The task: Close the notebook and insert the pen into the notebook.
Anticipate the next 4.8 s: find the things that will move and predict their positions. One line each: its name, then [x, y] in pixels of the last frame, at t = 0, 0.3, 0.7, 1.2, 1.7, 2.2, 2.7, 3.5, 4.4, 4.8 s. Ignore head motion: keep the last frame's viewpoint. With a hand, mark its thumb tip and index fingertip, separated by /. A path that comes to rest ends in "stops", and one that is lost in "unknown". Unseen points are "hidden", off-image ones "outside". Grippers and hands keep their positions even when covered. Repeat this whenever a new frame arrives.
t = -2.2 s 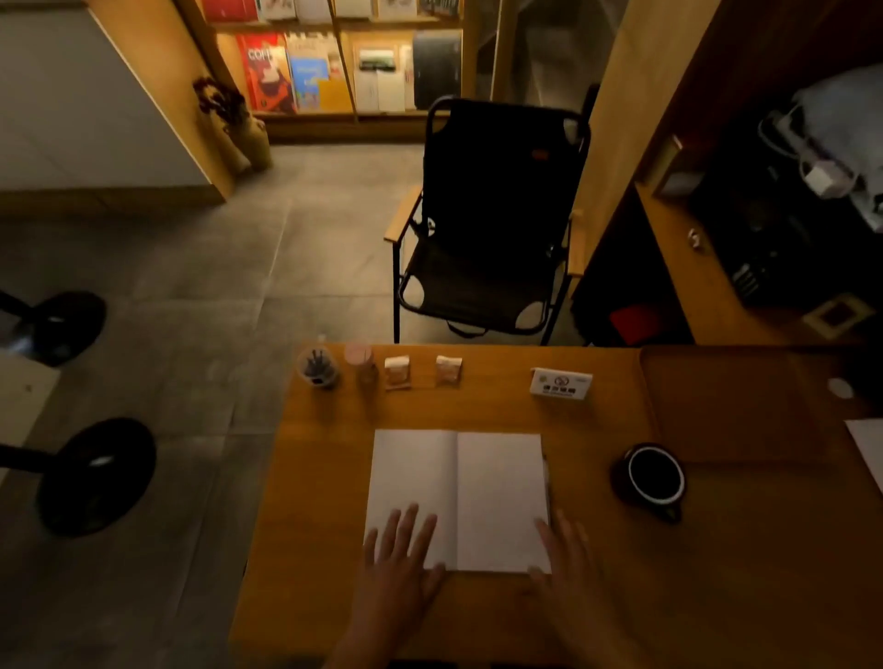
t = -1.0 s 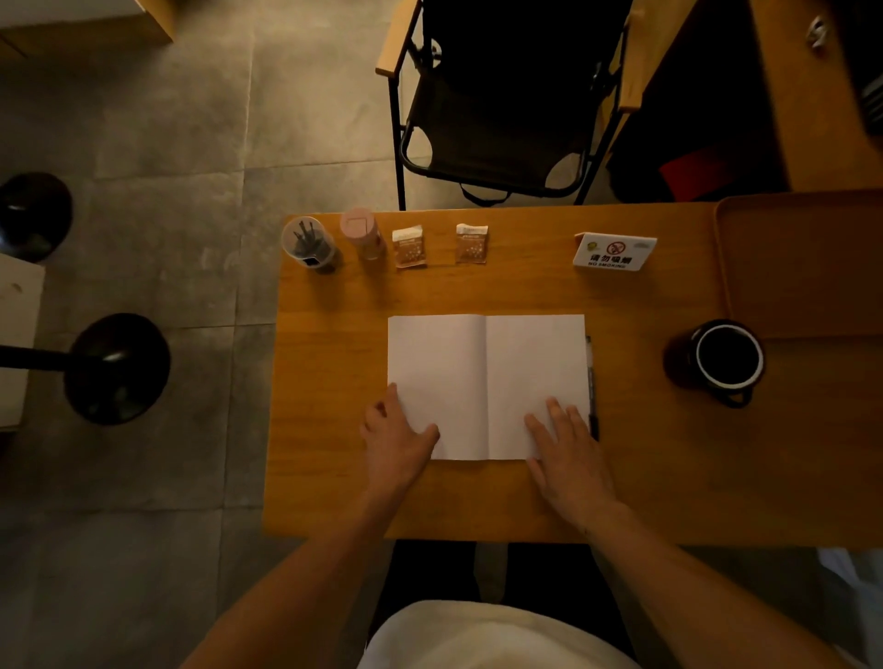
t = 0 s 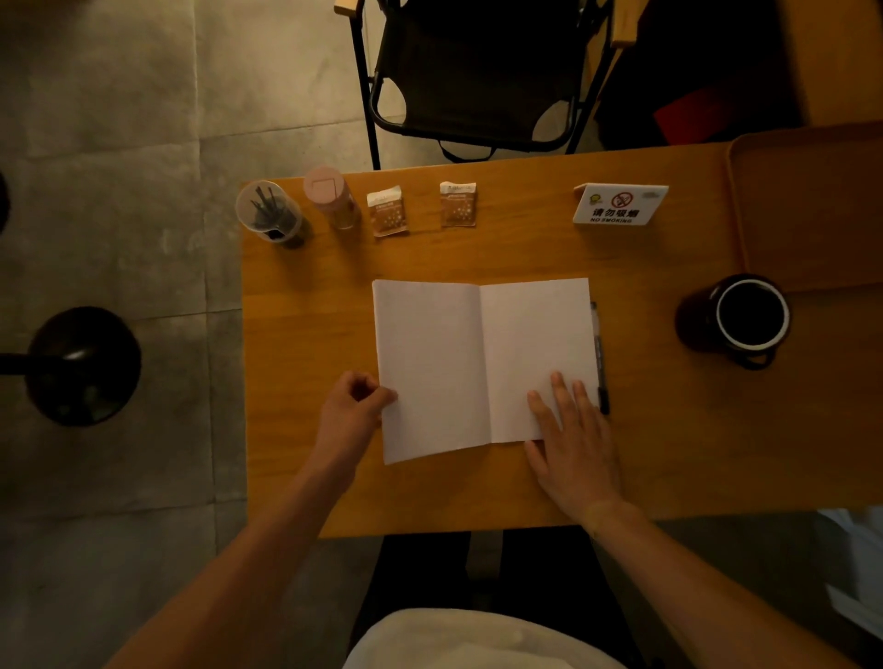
red and white notebook: [486, 366] [479, 366] [514, 363] [513, 362] [518, 368] [519, 378] [526, 391] [525, 399] [530, 402] [530, 406]
black pen: [600, 359] [600, 359] [600, 359] [600, 359] [600, 359] [612, 334] [547, 238] [512, 294] [483, 299] [485, 302]
left hand: [391, 388]/[377, 394] [410, 390]/[393, 391] [559, 388]/[547, 382] [582, 379]/[567, 362] [483, 335]/[475, 278] [488, 346]/[485, 294] [495, 358]/[497, 311] [476, 330]/[477, 320] [480, 323]/[480, 316] [479, 323]/[479, 319]
right hand: [525, 438]/[534, 386] [503, 442]/[509, 393] [537, 453]/[546, 401] [570, 486]/[567, 447] [584, 373]/[607, 347] [596, 333]/[613, 312] [532, 249]/[572, 173] [512, 246]/[515, 250] [478, 279]/[482, 295] [482, 281]/[492, 296]

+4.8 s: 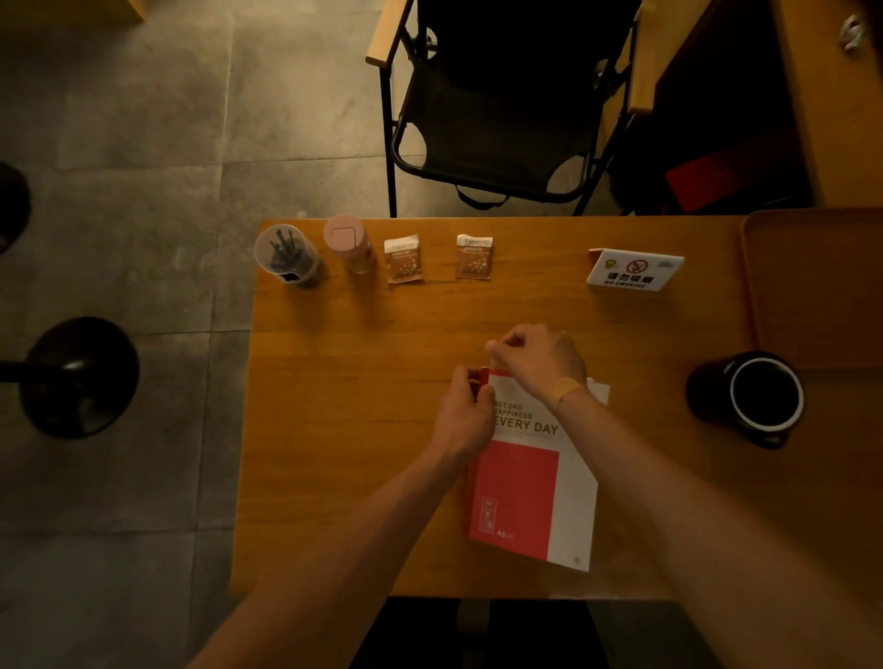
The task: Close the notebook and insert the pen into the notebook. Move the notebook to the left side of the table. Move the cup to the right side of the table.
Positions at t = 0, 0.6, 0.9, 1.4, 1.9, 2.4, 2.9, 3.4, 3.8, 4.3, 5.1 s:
red and white notebook: [534, 469] [547, 495] [562, 498] [524, 500] [377, 525] [321, 507] [316, 468] [310, 443] [307, 442] stops
black pen: [495, 365] [496, 372] [482, 382] [442, 363] [296, 388] [261, 390] [273, 370] [264, 354] stops
left hand: [487, 380]/[487, 375] [488, 403]/[490, 396] [482, 418]/[479, 406] [435, 519]/[436, 497] [293, 541]/[290, 525] [252, 523]/[251, 506] [255, 481]/[256, 466] [257, 464]/[247, 434] [269, 500]/[252, 460] [281, 566]/[279, 511] [557, 531]/[549, 494]
right hand: [493, 338]/[502, 353] [581, 458]/[583, 406] [613, 508]/[600, 458] [581, 509]/[572, 463] [431, 522]/[429, 489] [367, 503]/[366, 495] [356, 463]/[363, 458] [341, 440]/[360, 422] [353, 493]/[370, 433] [391, 534]/[404, 501] [715, 541]/[699, 520]

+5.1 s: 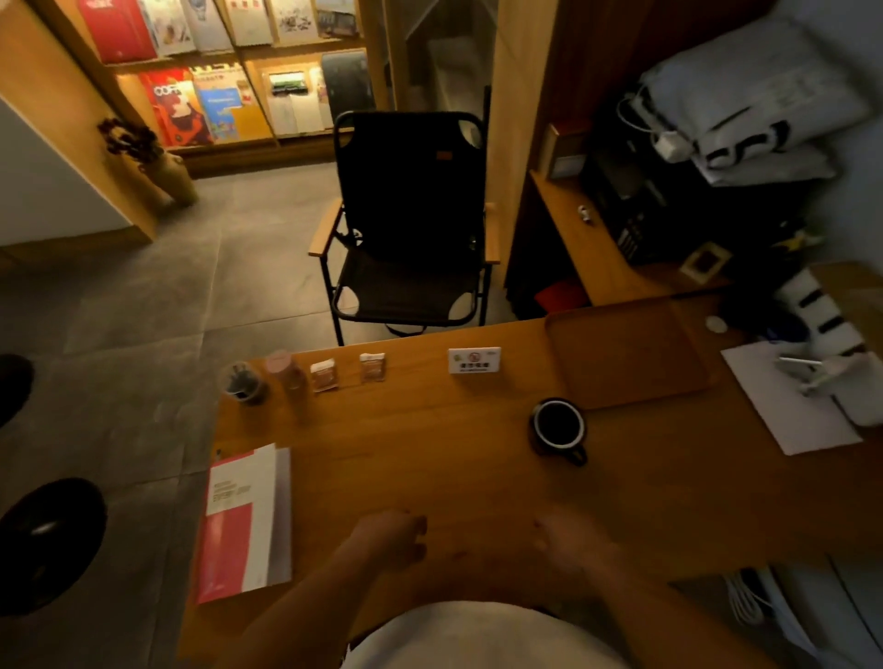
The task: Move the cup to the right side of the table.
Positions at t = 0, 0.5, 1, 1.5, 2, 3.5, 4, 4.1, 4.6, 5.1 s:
black mug: [557, 428] [557, 428] [557, 428] [545, 426] [545, 419] [563, 448] [561, 450] [560, 451] [572, 449] [654, 435]
left hand: [423, 542]/[424, 521] [532, 516]/[528, 500] [572, 482]/[584, 459] [577, 464]/[587, 453] [582, 461]/[589, 453] [541, 431]/[528, 446] [534, 437]/[527, 444] [534, 438]/[525, 445] [544, 440]/[537, 450] [630, 426]/[625, 439]
right hand: [535, 531]/[534, 524] [629, 546]/[625, 537] [581, 523]/[614, 480] [559, 515]/[610, 486] [570, 509]/[611, 486] [571, 509]/[613, 486] [573, 509]/[613, 486] [572, 509]/[614, 486] [578, 510]/[609, 490] [705, 474]/[731, 456]

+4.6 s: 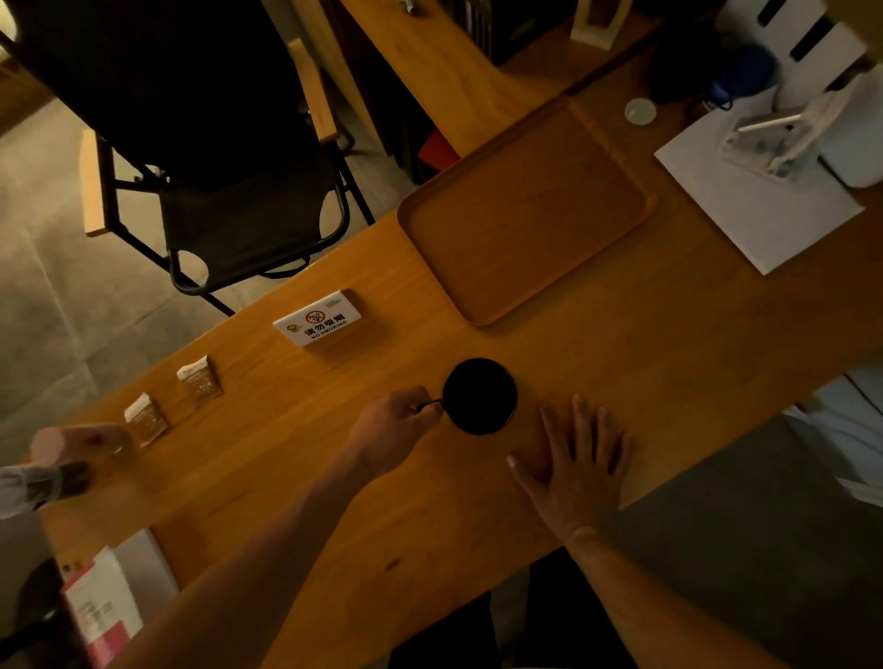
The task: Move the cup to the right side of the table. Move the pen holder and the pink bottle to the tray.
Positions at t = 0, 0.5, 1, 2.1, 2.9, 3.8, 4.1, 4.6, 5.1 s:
black mug: [479, 396] [580, 333] [668, 251] [672, 250] stops
left hand: [437, 404]/[429, 424] [544, 338]/[541, 362] [639, 266]/[636, 288] [654, 260]/[648, 281] [528, 374]/[519, 375] [301, 601]/[308, 564] [265, 635]/[274, 595] outside/[247, 647] outside/[219, 668]
right hand: [513, 458]/[549, 409] [662, 347]/[692, 304] [704, 320]/[735, 282] [698, 323]/[736, 283] [645, 354]/[676, 310] [414, 538]/[437, 528] [372, 571]/[394, 555] [339, 568]/[355, 544] [332, 549]/[338, 522]

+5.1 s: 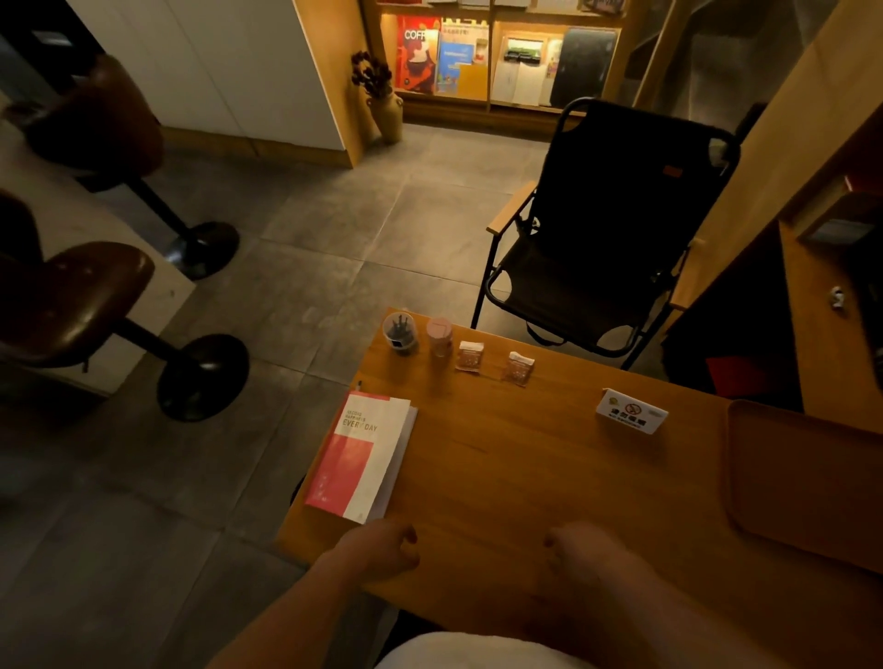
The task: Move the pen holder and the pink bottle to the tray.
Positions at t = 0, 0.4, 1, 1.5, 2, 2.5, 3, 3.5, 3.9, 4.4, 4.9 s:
clear pen holder: [400, 332] [400, 332] [400, 332] [406, 341] [408, 350] [411, 353] [458, 396] [550, 487] [663, 593] [742, 656] [742, 574]
pink bottle: [439, 337] [439, 337] [439, 337] [439, 338] [443, 345] [474, 362] [528, 430] [628, 560] outside outside outside
left hand: [419, 552]/[415, 534] [375, 473]/[376, 470] [378, 349]/[377, 316] [402, 351]/[411, 307] [404, 355]/[410, 320] [417, 370]/[413, 320] [463, 423]/[472, 361] [548, 521]/[566, 459] [676, 660]/[708, 589] outside/[809, 657] [768, 626]/[793, 555]
right hand: [550, 549]/[548, 536] [512, 469]/[508, 454] [451, 368]/[454, 332] [436, 347]/[433, 312] [434, 355]/[439, 326] [453, 373]/[474, 340] [505, 443]/[534, 408] [603, 567]/[655, 543] outside outside outside

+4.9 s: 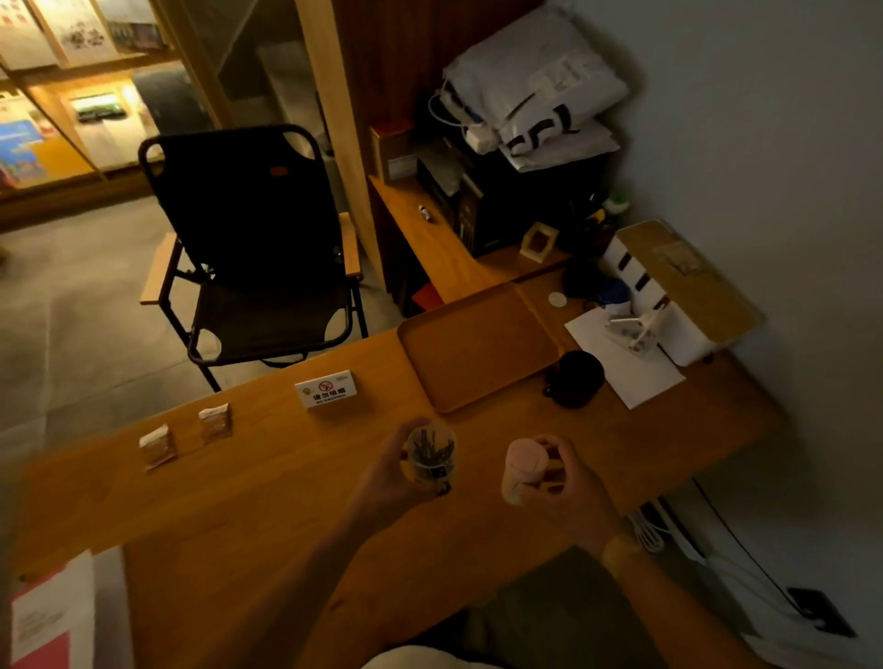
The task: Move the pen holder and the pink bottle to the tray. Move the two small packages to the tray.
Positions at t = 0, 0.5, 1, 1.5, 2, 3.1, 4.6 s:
clear pen holder: [429, 455] [403, 416] [412, 363] [415, 319] [416, 313] [417, 314] [417, 320]
pink bottle: [523, 468] [481, 410] [473, 348] [456, 304] [450, 300] [450, 298] [449, 307]
left hand: [439, 484]/[428, 422] [416, 443]/[401, 392] [425, 392]/[402, 346] [427, 343]/[402, 309] [423, 337]/[404, 304] [421, 340]/[404, 308] [412, 483]/[401, 472]
right hand: [515, 490]/[530, 444] [478, 431]/[485, 392] [469, 377]/[470, 340] [460, 332]/[448, 302] [456, 324]/[443, 298] [451, 324]/[447, 297] [488, 442]/[483, 437]

